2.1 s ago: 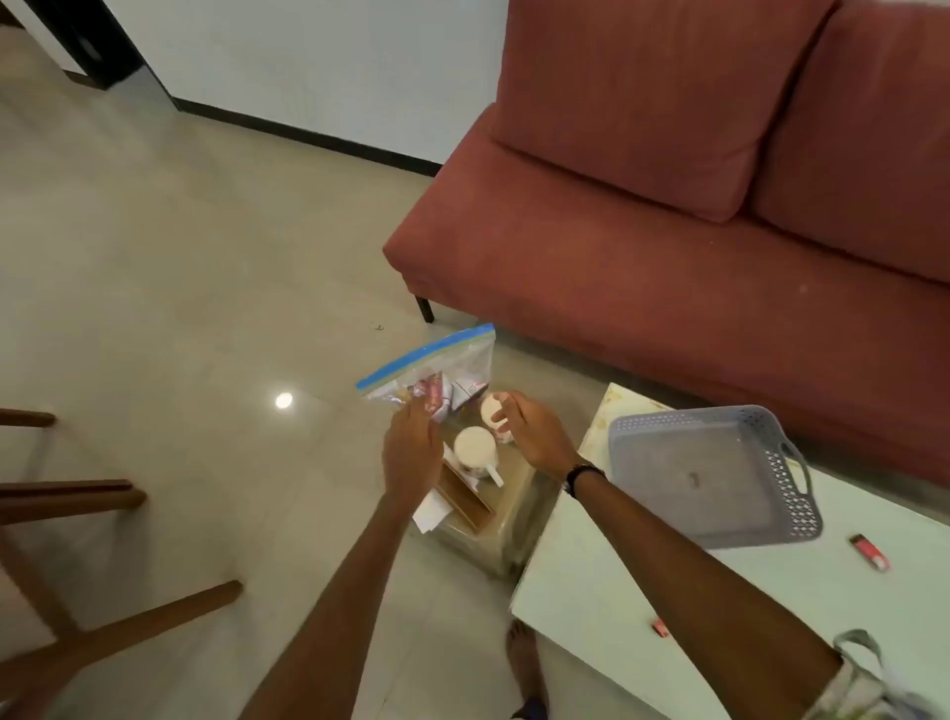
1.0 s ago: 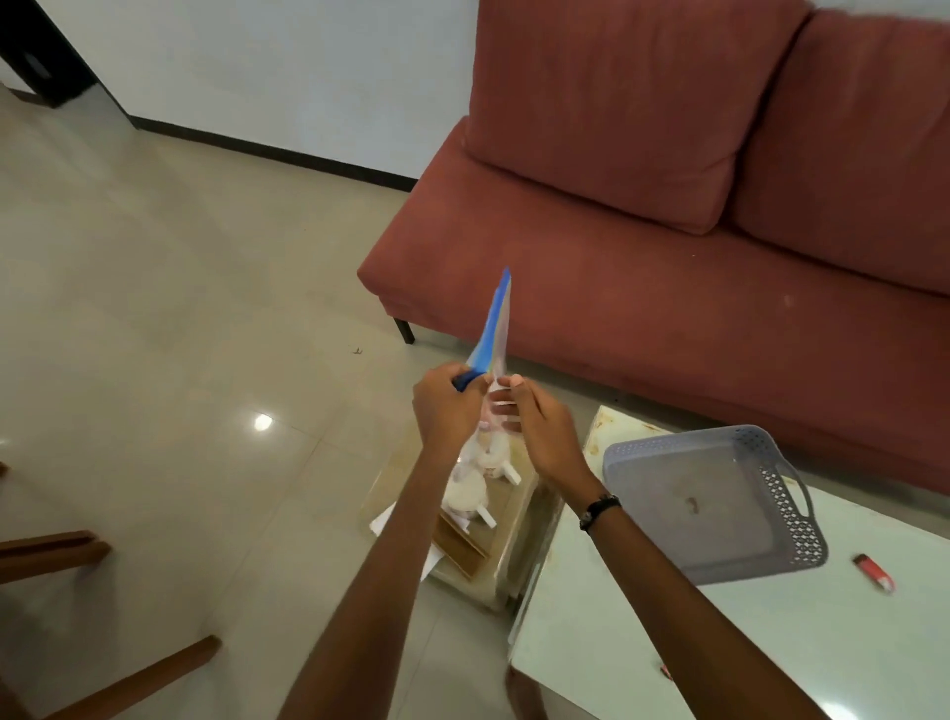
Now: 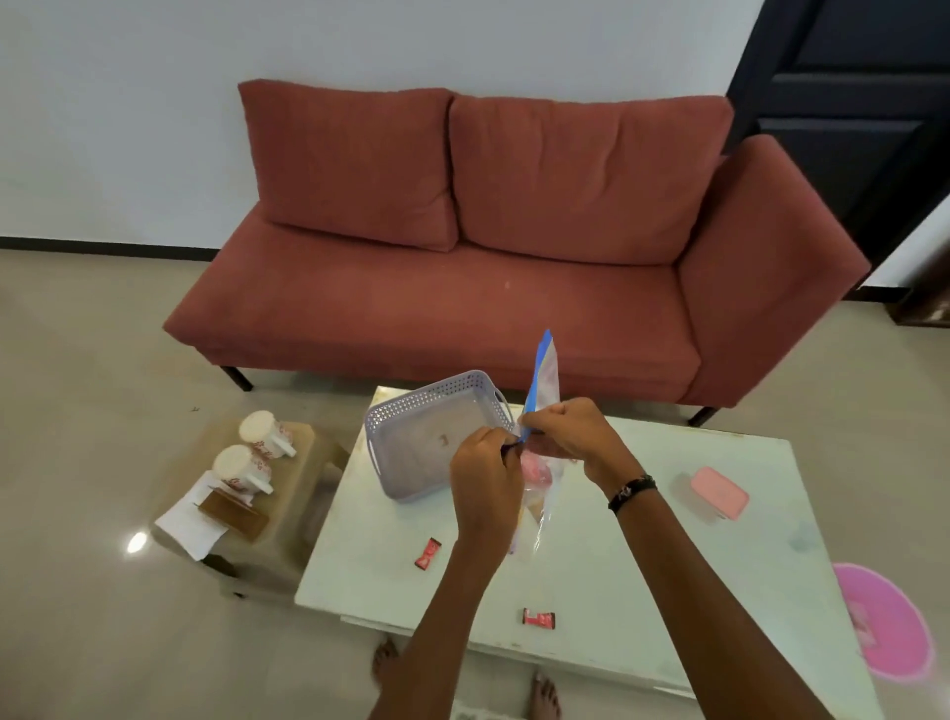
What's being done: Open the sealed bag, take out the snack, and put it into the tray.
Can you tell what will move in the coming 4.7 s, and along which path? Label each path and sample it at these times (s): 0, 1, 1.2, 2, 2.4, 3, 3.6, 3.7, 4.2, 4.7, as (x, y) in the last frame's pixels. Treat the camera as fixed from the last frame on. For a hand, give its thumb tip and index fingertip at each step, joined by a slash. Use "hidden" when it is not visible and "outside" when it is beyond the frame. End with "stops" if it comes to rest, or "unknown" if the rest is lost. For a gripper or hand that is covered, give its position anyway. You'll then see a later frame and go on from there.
clear zip bag with blue seal: (540, 438) (542, 520) (536, 524) (539, 555) (540, 501) (535, 529) (533, 524) (533, 524) (526, 559) (527, 538)
red and yellow snack packet: hidden hidden hidden hidden hidden hidden (530, 534) (537, 540) (524, 553) (518, 557)
left hand: (522, 435)/(514, 446) (532, 476)/(538, 484) (535, 494)/(533, 512) (535, 512)/(547, 546) (538, 496)/(551, 530) (534, 490)/(541, 528) (506, 465)/(497, 474) (516, 473)/(507, 478) (508, 467)/(499, 460) (489, 459)/(485, 469)
right hand: (521, 420)/(526, 433) (524, 458)/(525, 476) (521, 472)/(540, 490) (542, 519)/(542, 554) (555, 494)/(537, 521) (538, 487)/(545, 502) (552, 489)/(565, 505) (553, 487)/(565, 492) (515, 477)/(524, 479) (556, 453)/(560, 454)

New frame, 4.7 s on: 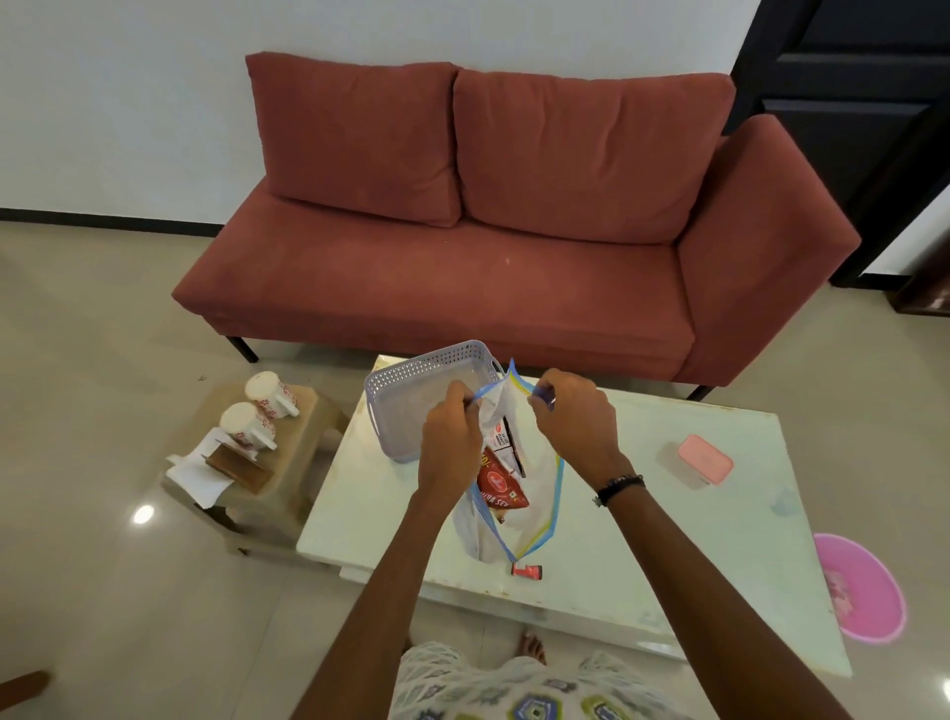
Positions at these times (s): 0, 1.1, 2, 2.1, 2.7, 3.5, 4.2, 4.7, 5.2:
clear zip bag with blue seal: (509, 468) (521, 458) (403, 361) (406, 351) (418, 357) (416, 369) (406, 385) (407, 381) (420, 377)
red and yellow snack packet: (500, 484) (483, 465) (436, 335) (439, 318) (484, 364) (467, 350) stops
yellow and red snack packet with purple strip: hidden hidden hidden hidden (404, 369) (402, 380) (404, 412) (409, 379) (486, 332)
salted peanuts packet: (502, 441) (480, 435) hidden hidden (404, 352) (403, 360) (392, 370) (390, 373) (405, 372)
left hand: (476, 394)/(472, 405) (457, 398)/(459, 408) (367, 311)/(372, 315) (365, 305)/(372, 308) (379, 331)/(380, 334) (384, 347)/(380, 351) (377, 362)/(372, 363) (382, 366)/(375, 366) (394, 363)/(388, 358)
right hand: (540, 392)/(543, 394) (478, 460)/(490, 462) (430, 306)/(445, 307) (433, 286)/(450, 290) (479, 342)/(480, 344) (457, 338)/(457, 340) (414, 409)/(415, 411) (417, 373)/(422, 380) (510, 344)/(495, 336)

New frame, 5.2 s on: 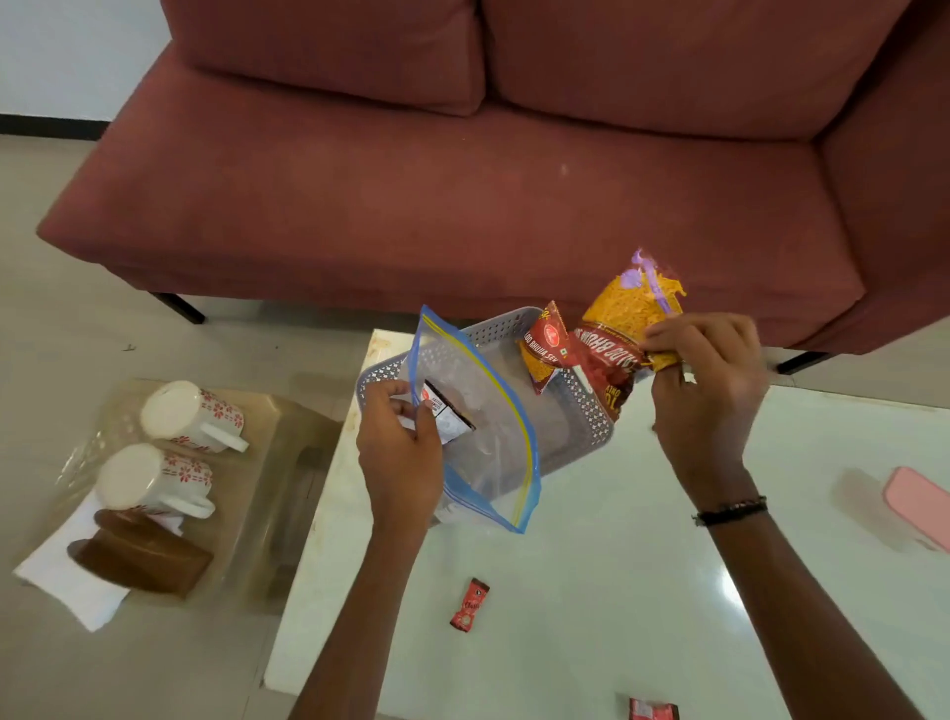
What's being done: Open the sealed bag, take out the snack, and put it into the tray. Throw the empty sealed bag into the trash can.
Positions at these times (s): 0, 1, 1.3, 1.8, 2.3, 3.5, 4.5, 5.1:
clear zip bag with blue seal: (475, 425) (469, 422) (469, 414) (460, 429) (460, 410) (460, 413) (628, 413) outside
yellow and red snack packet with purple strip: (623, 330) (570, 397) (580, 399) stops
salted peanuts packet: (444, 414) (441, 415) (431, 407) (430, 412) (522, 340) (538, 382) hidden (533, 390)
left hand: (420, 397)/(406, 384) (420, 404)/(402, 388) (418, 404)/(397, 386) (400, 414)/(380, 396) (406, 394)/(382, 382) (405, 401)/(388, 388) (581, 459)/(484, 376) outside
right hand: (683, 360)/(651, 342) (558, 395)/(562, 370) (447, 398)/(441, 398) (451, 393)/(446, 396) (558, 338)/(546, 324) (571, 380)/(554, 364) (858, 368)/(801, 375) outside

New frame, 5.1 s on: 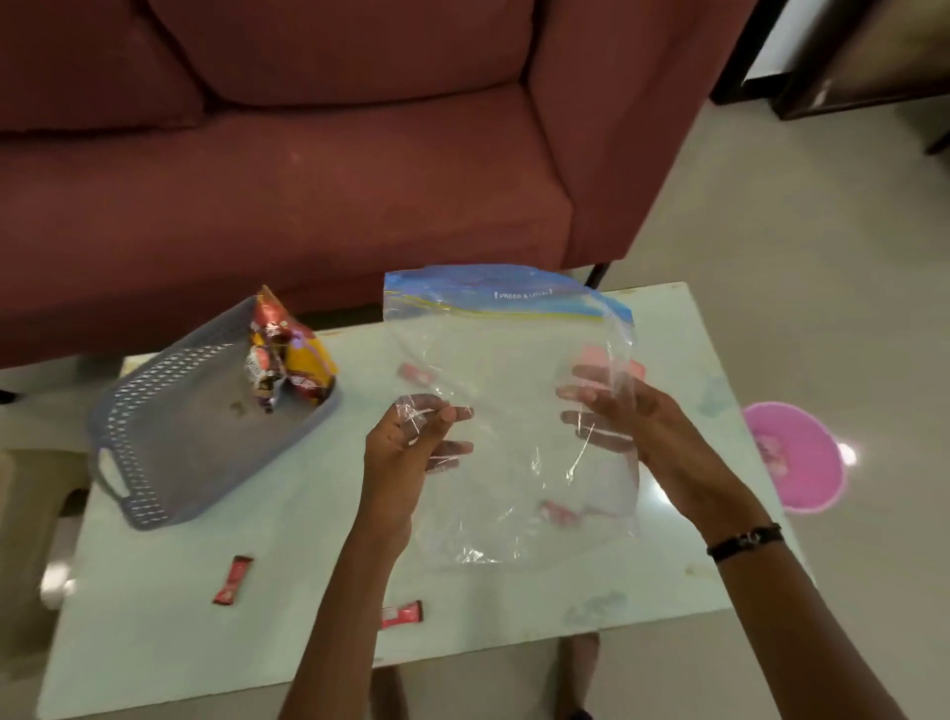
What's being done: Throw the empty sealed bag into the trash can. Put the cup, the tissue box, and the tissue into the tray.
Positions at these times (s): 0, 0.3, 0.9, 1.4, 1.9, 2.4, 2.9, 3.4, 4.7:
clear zip bag with blue seal: (512, 413) (626, 430) (747, 448) (855, 450) (784, 445) (785, 455) (785, 455) (785, 455) hidden
left hand: (451, 409)/(445, 404) (536, 424)/(535, 405) (696, 428)/(666, 422) (869, 461)/(828, 421) (810, 466)/(794, 454) (821, 448)/(809, 439) (700, 428)/(702, 410) (381, 509)/(387, 491) outside
right hand: (587, 390)/(572, 373) (697, 406)/(687, 376) (816, 487)/(790, 451) (875, 518)/(861, 457) (774, 486)/(760, 465) (802, 465)/(807, 450) (740, 409)/(722, 407) (459, 464)/(443, 465) outside

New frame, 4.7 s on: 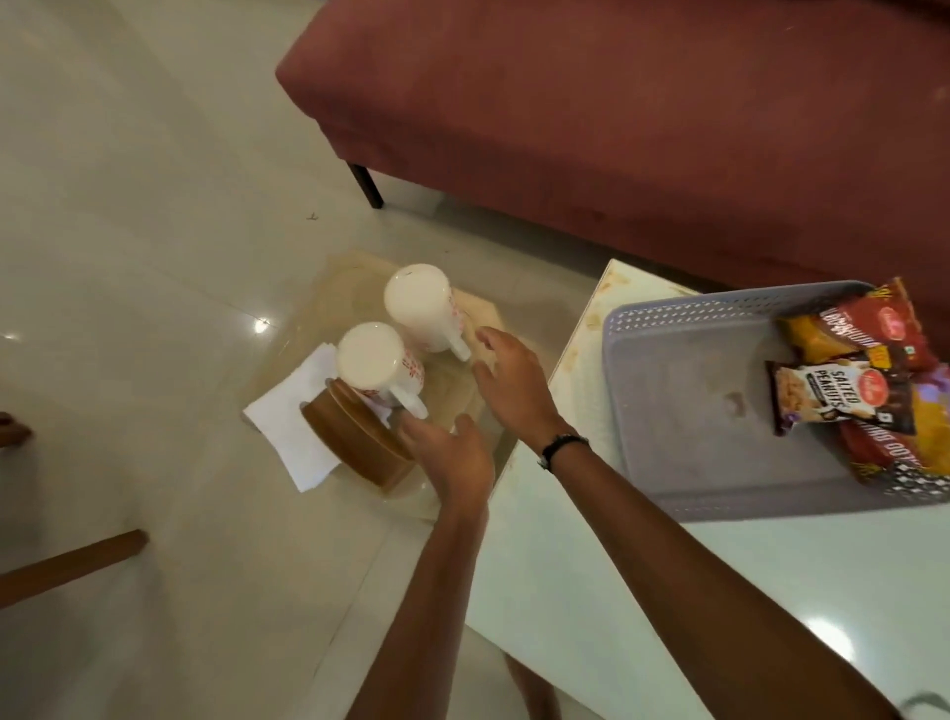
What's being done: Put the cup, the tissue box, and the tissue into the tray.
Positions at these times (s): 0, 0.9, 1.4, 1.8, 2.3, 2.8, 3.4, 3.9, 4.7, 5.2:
white mug with red flowers: (380, 362) (481, 337) (738, 338) (744, 350) stops
white mug with red flowers: (425, 304) (571, 308) (800, 425) (777, 436) stops
brown wooden tissue holder: (358, 434) (358, 434) (358, 434) (358, 434) (358, 434) (358, 434) (358, 434) (358, 424) (647, 416) (650, 431)
left hand: (460, 419)/(412, 399) (509, 385)/(498, 372) (697, 361)/(693, 356) (693, 361)/(692, 370) (687, 361)/(701, 350) (646, 387)/(654, 356) (332, 444)/(293, 426) (324, 429)/(326, 406) (396, 451)/(363, 424) (377, 432)/(363, 402)
right hand: (479, 358)/(474, 334) (558, 378)/(559, 390) (725, 443)/(725, 443) (716, 437)/(716, 438) (703, 432)/(720, 433) (709, 466)/(727, 451) (366, 442)/(380, 410) (388, 424)/(386, 423) (685, 430)/(675, 433) (463, 397)/(456, 376)

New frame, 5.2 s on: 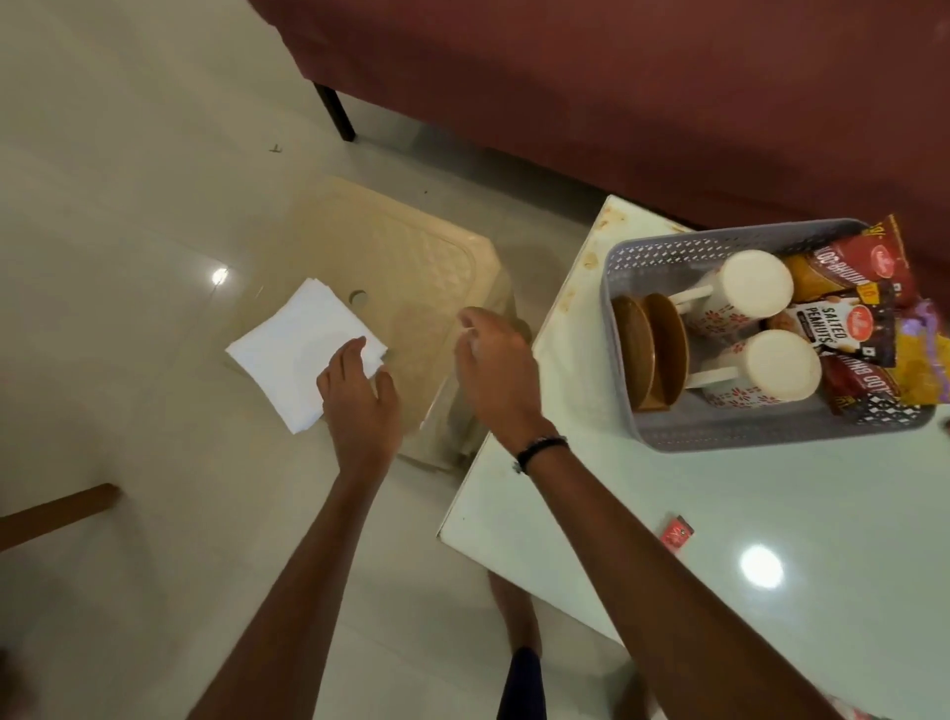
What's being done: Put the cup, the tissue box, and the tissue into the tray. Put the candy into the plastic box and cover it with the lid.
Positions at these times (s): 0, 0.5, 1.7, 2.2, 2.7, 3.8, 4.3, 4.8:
red and yellow snack packet: (853, 263) (853, 263) (853, 263) (853, 263) (853, 263) (853, 263) outside outside
yellow and red snack packet with purple strip: (901, 365) (901, 365) (901, 365) (901, 365) (901, 365) (901, 365) outside outside
salted peanuts packet: (836, 324) (836, 324) (836, 324) (836, 324) (836, 324) (836, 324) (949, 389) outside
white mug with red flowers: (742, 292) (742, 292) (742, 292) (742, 292) (742, 292) (742, 292) (876, 325) outside
white mug with red flowers: (766, 371) (766, 371) (766, 371) (766, 371) (766, 371) (766, 371) (868, 421) (945, 616)
brown wooden tissue holder: (650, 352) (650, 352) (650, 352) (650, 352) (650, 352) (650, 352) (826, 384) (922, 563)
stack of white tissues: (303, 352) (304, 346) (674, 314) (660, 327) (660, 344) (660, 344) (765, 368) (853, 532)
gray perforated plastic tray: (763, 336) (763, 336) (763, 336) (763, 336) (763, 336) (757, 337) (882, 378) outside
left hand: (377, 371)/(361, 340) (303, 379)/(253, 389) (667, 334)/(651, 327) (678, 334)/(661, 347) (667, 346)/(654, 345) (637, 319)/(649, 335) (726, 331)/(734, 355) (839, 473)/(842, 511)
right hand: (470, 332)/(461, 312) (345, 355)/(361, 321) (692, 324)/(713, 312) (692, 328)/(693, 325) (759, 309)/(747, 317) (910, 283)/(907, 294) outside outside

